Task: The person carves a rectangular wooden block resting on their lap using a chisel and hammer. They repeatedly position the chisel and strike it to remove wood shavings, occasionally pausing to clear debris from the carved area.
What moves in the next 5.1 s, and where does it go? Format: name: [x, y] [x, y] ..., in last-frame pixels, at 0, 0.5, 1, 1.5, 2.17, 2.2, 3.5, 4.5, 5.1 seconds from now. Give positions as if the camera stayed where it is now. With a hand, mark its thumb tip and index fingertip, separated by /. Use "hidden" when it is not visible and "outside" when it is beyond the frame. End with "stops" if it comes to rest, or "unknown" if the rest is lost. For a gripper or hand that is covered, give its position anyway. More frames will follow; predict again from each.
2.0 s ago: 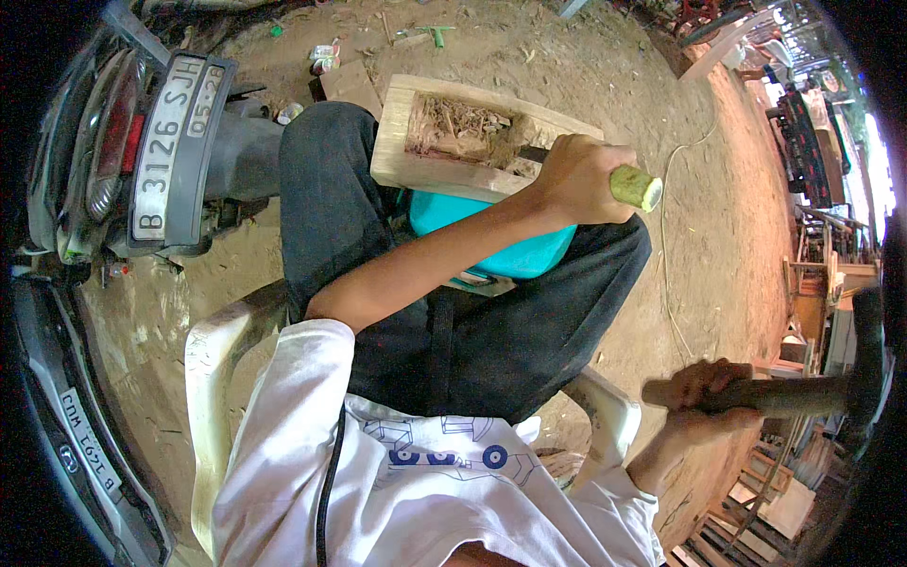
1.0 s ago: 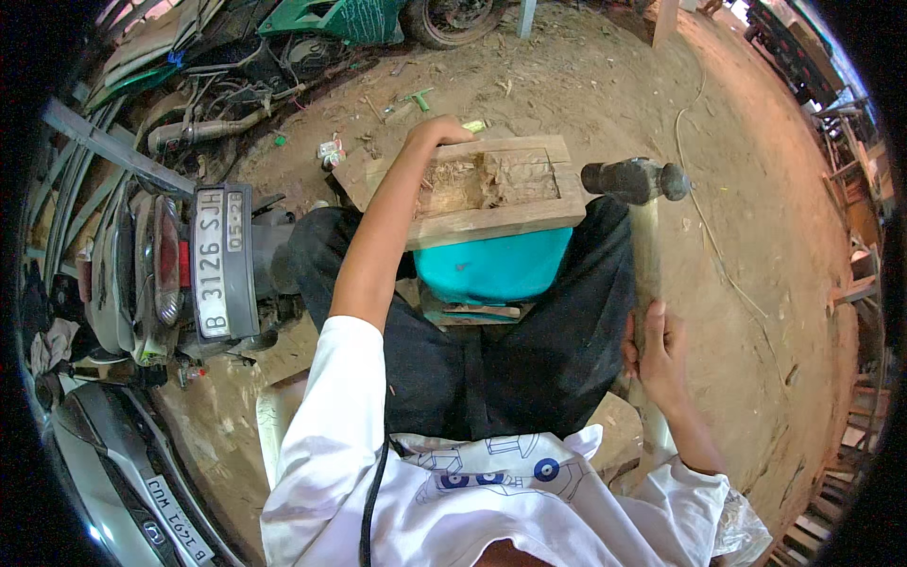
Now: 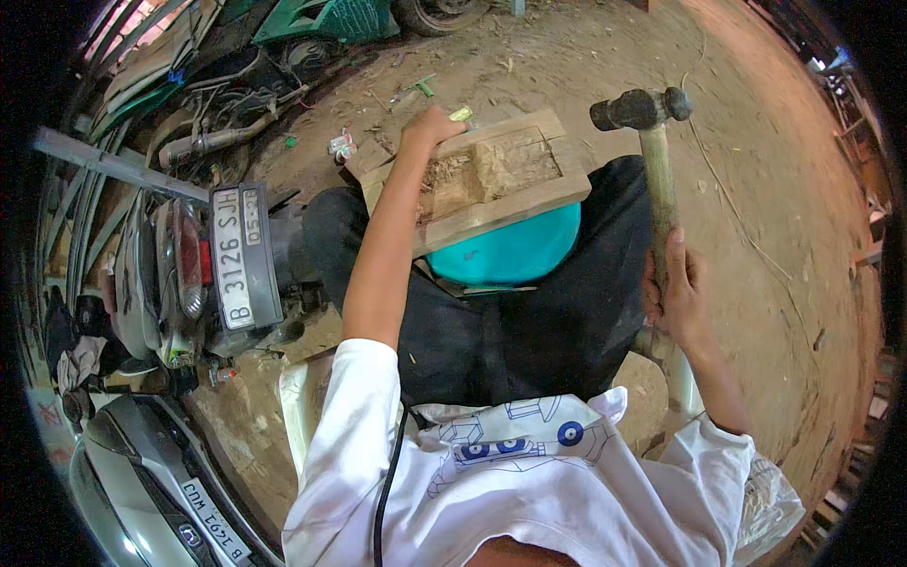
rectangular carved wooden block: [478, 179] [475, 177] [486, 206] stops
chisel with yellow-green handle: [439, 125] [436, 125] [465, 139] [465, 128] [451, 152] [451, 152] [440, 158] [507, 192] [446, 157]
ball-peen hammer with wooden handle: [659, 191] [651, 195] [649, 203] [638, 208] [638, 207] [638, 207] hidden [639, 205] [632, 207]
left hand: [470, 130]/[440, 129] [468, 127]/[440, 127] [510, 147]/[485, 134] [500, 116]/[489, 111] [441, 105]/[470, 139] [440, 106]/[468, 139] [411, 104]/[448, 140] [541, 163]/[517, 172] [424, 119]/[450, 144]
right hand: [674, 227]/[652, 276] [666, 232]/[644, 278] [666, 229]/[649, 279] [655, 235]/[642, 285] stops

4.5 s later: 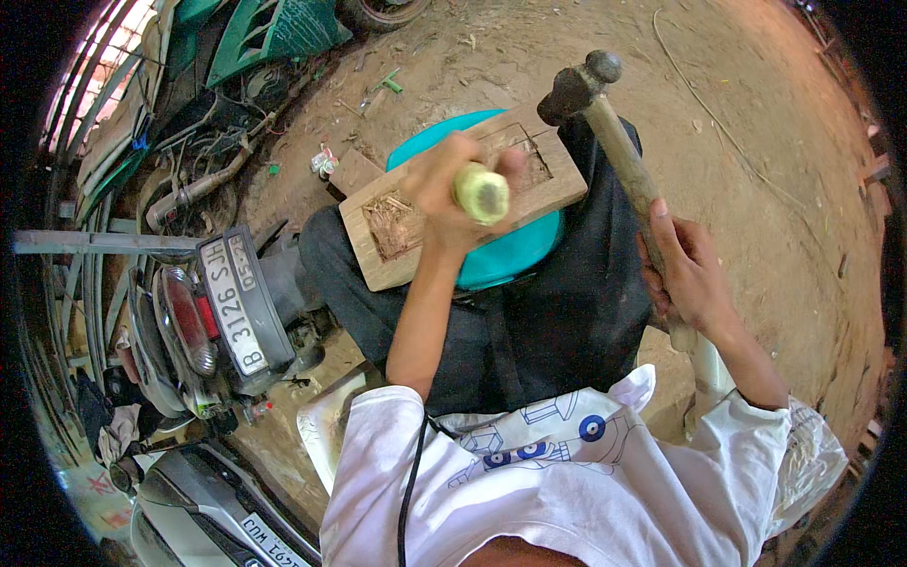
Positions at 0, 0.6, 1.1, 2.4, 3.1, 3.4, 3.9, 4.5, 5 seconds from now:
chisel with yellow-green handle: [475, 189] [398, 167] [397, 169] [361, 177] [371, 173] [364, 171] [339, 199] [349, 201] [350, 201]
ball-peen hammer with wooden handle: [631, 170] [624, 174] [623, 175] [628, 179] [613, 197] [628, 173] [552, 210] [554, 181] [569, 162]
left hand: [506, 147]/[482, 163] [362, 134]/[402, 150] [351, 135]/[404, 153] [311, 135]/[366, 157] [331, 132]/[375, 158] [329, 131]/[362, 158] [296, 167]/[310, 185] [306, 163]/[319, 182] [305, 163]/[317, 180]
right hand: [653, 200]/[652, 265] [650, 203]/[650, 265] [650, 202]/[649, 262] [652, 204]/[652, 263] [625, 227]/[645, 277] [644, 224]/[648, 274] [577, 236]/[597, 281] [578, 230]/[599, 272] [582, 237]/[598, 269]

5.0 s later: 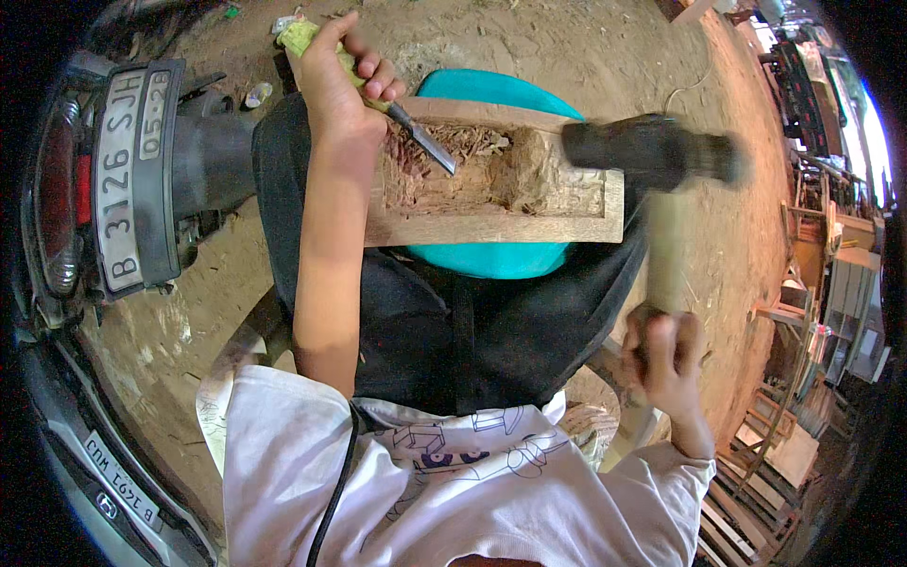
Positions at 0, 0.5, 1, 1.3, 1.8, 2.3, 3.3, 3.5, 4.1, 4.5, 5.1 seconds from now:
chisel with yellow-green handle: [376, 96] [377, 95] [377, 94] [382, 93] [375, 94] [378, 94] [381, 92] [381, 93] [373, 95] [368, 90] [506, 120]
ball-peen hammer with wooden handle: [666, 241] [684, 254] [691, 249] [585, 263] [634, 251] [668, 256] [704, 245] [580, 264] [643, 247] [586, 273] [642, 313]
left hand: [353, 10]/[351, 42] [356, 14]/[356, 42] [359, 12]/[358, 42] [364, 16]/[363, 48] [356, 14]/[357, 46] [355, 14]/[358, 46] [361, 12]/[361, 43] [360, 14]/[361, 45] [354, 16]/[356, 46] [350, 14]/[353, 47] [494, 27]/[507, 86]
right hand: [648, 313]/[631, 336] [645, 328]/[627, 347] [657, 320]/[636, 351] [590, 327]/[590, 347] [624, 320]/[620, 344] [645, 326]/[630, 355] [635, 298]/[619, 325] [589, 321]/[599, 329] [635, 313]/[623, 345] [599, 326]/[595, 369] [617, 358]/[622, 384]

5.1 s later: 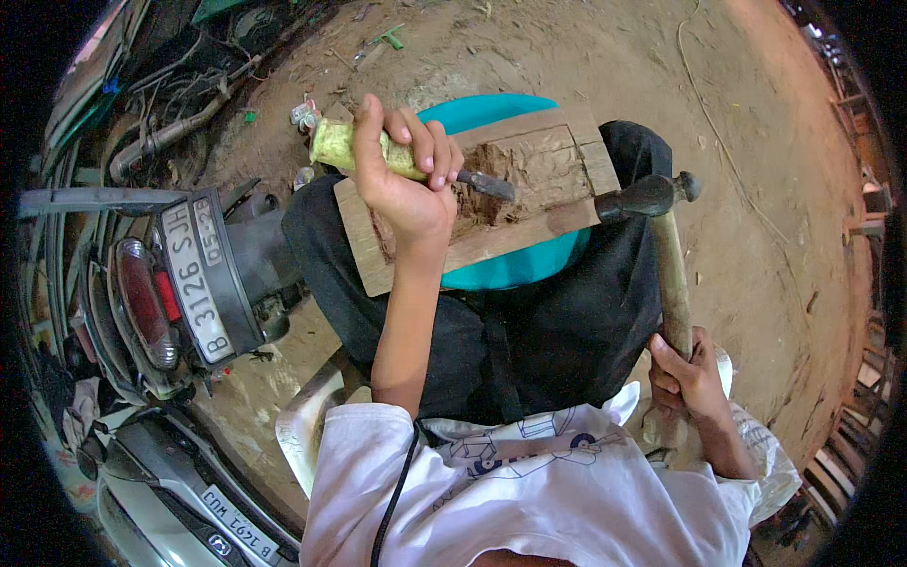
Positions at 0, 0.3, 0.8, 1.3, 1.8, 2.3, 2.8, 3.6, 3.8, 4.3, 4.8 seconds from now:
chisel with yellow-green handle: [411, 163] [421, 167] [356, 156] [393, 154] [416, 175] [427, 178] [448, 187] [567, 270] [573, 272] [499, 230] [445, 249]
ball-peen hammer with wooden handle: [672, 281] [654, 285] [660, 280] [658, 282] [659, 284] [655, 285] [651, 286] [772, 280] [834, 341] [827, 303] [564, 397]
left hand: [356, 103]/[398, 137] [381, 100]/[413, 144] [324, 87]/[348, 135] [368, 105]/[391, 133] [379, 115]/[420, 153] [404, 121]/[433, 161] [411, 130]/[459, 173] [598, 296]/[589, 275] [610, 304]/[602, 283] [553, 201]/[532, 220] [447, 233]/[468, 139]
right hand: [653, 338]/[667, 365] [644, 350]/[658, 379] [649, 346]/[663, 375] [646, 346]/[661, 366] [648, 344]/[662, 373] [646, 345]/[661, 375] [644, 349]/[657, 376] [768, 365]/[712, 363] [808, 410]/[759, 378] [804, 374]/[754, 361] [645, 466]/[681, 417]

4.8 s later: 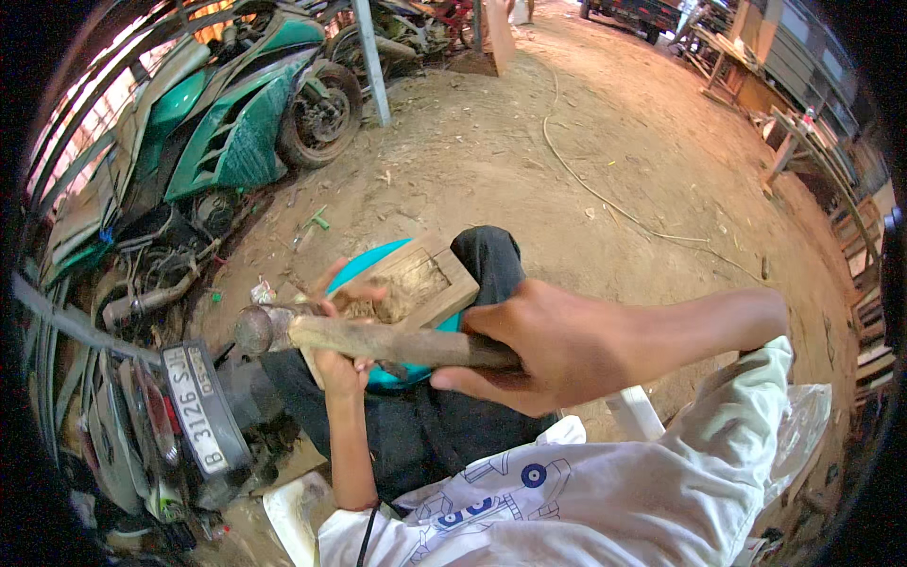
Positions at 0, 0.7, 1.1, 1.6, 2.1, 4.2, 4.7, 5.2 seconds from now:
chisel with yellow-green handle: [340, 323] [293, 364] [284, 391] [306, 397] [292, 374] [301, 351] [298, 354] [335, 299]
ball-peen hammer with wooden handle: [376, 342] [349, 352] [343, 385] [368, 387] [339, 360] [340, 332] [345, 336] [385, 287]
left hand: [332, 306]/[343, 268] [302, 334]/[314, 321] [302, 381]/[310, 357] [309, 380]/[322, 366] [300, 342]/[304, 329] [299, 323]/[302, 316] [308, 320]/[306, 307] [368, 267]/[366, 254]
right hand: [461, 383]/[502, 362] [622, 264]/[702, 141] [711, 303]/[784, 207] [592, 258]/[674, 162] [433, 454]/[393, 420] [434, 342]/[427, 328] [457, 198]/[471, 197] [500, 312]/[500, 271]

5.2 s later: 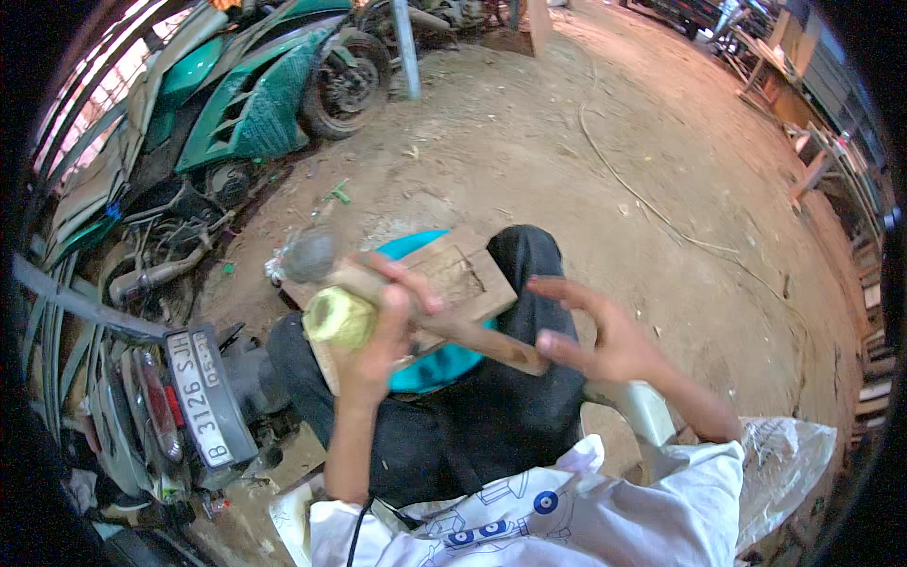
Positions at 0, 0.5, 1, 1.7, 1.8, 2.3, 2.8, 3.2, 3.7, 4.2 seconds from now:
chisel with yellow-green handle: [357, 323] [500, 336] [519, 343] [476, 317] [476, 316] [468, 321] [460, 313] [428, 302] [417, 312] [311, 310]
ball-peen hammer with wooden handle: [418, 312] [603, 278] [650, 273] [661, 265] [661, 263] [655, 257] [647, 245] [639, 248] [638, 243] [608, 242]
left hand: [399, 288]/[397, 267] [551, 351]/[549, 300] [563, 364]/[552, 340] [526, 303]/[497, 302] [524, 302]/[495, 301] [508, 317]/[482, 303] [506, 301]/[470, 295] [460, 269]/[437, 286] [442, 280]/[420, 300] [298, 275]/[313, 298]
right hand: [544, 338]/[545, 288] [565, 347]/[566, 341] [595, 313]/[604, 317] [611, 297]/[616, 313] [613, 296]/[616, 315] [615, 285]/[625, 312] [612, 288]/[625, 312] [610, 281]/[619, 311] [614, 276]/[626, 301] [589, 281]/[603, 307]

